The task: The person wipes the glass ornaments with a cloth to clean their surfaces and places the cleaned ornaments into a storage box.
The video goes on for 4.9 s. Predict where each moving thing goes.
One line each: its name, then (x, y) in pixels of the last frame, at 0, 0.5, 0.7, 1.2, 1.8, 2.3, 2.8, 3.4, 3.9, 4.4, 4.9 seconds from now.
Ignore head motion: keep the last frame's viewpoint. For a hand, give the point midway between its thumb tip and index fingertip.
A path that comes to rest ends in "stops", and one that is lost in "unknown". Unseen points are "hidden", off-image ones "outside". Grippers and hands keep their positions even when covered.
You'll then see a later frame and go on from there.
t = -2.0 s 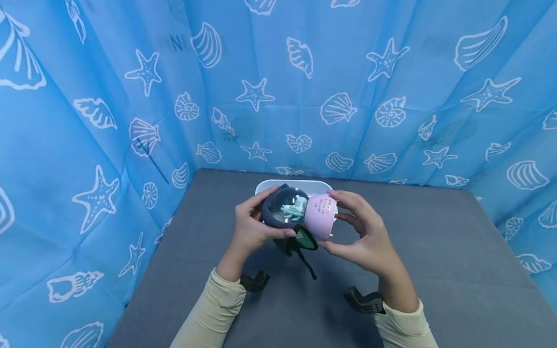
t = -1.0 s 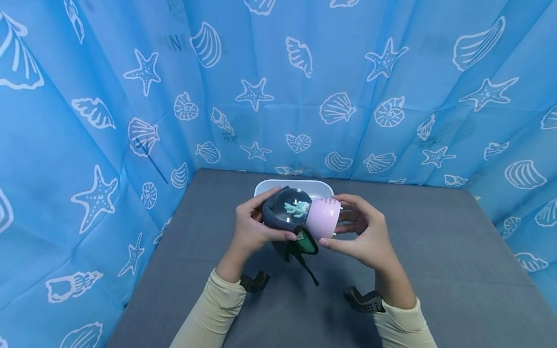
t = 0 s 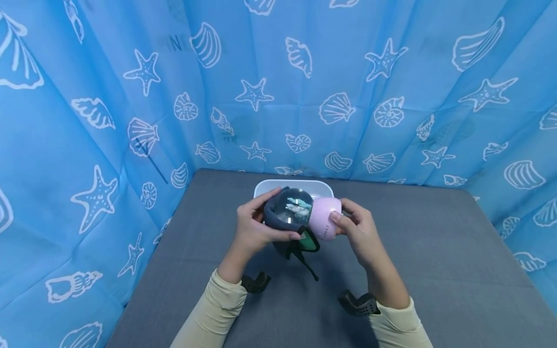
snow globe with pink base: (308, 213) (307, 212) (306, 212) (304, 211) (306, 213) (308, 213) (311, 216) (309, 218) (313, 221) (317, 212) (338, 203)
right hand: (335, 211) (334, 207) (333, 209) (328, 218) (330, 221) (331, 221) (332, 223) (327, 226) (325, 226) (330, 220) (341, 208)

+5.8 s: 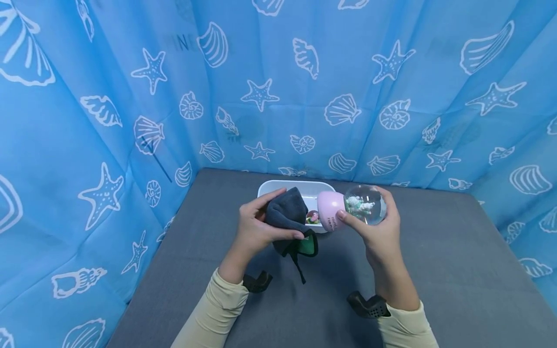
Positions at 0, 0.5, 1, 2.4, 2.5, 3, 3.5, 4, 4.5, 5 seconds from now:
snow globe with pink base: (353, 207) (345, 210) (334, 210) (318, 213) stops
dark grey and green cloth: (290, 218) (289, 218) (289, 220) (282, 222) (282, 222) (280, 221) (280, 218) stops
right hand: (357, 200) (351, 202) (342, 202) (332, 216) (333, 214) (336, 212) (339, 211) (331, 213) (332, 214) (335, 216)

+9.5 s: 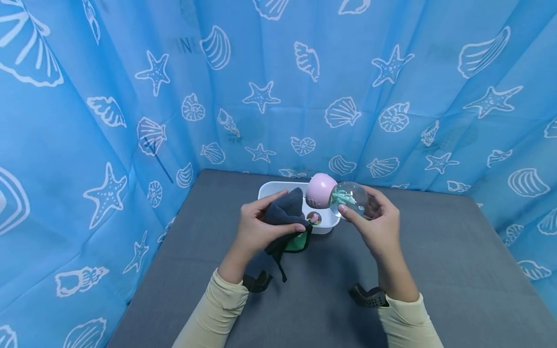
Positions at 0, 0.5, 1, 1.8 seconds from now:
dark grey and green cloth: (286, 219) (283, 226) (277, 238) hidden
left hand: (300, 209) (301, 219) (301, 232) unknown
right hand: (353, 197) (347, 188) (340, 188) unknown

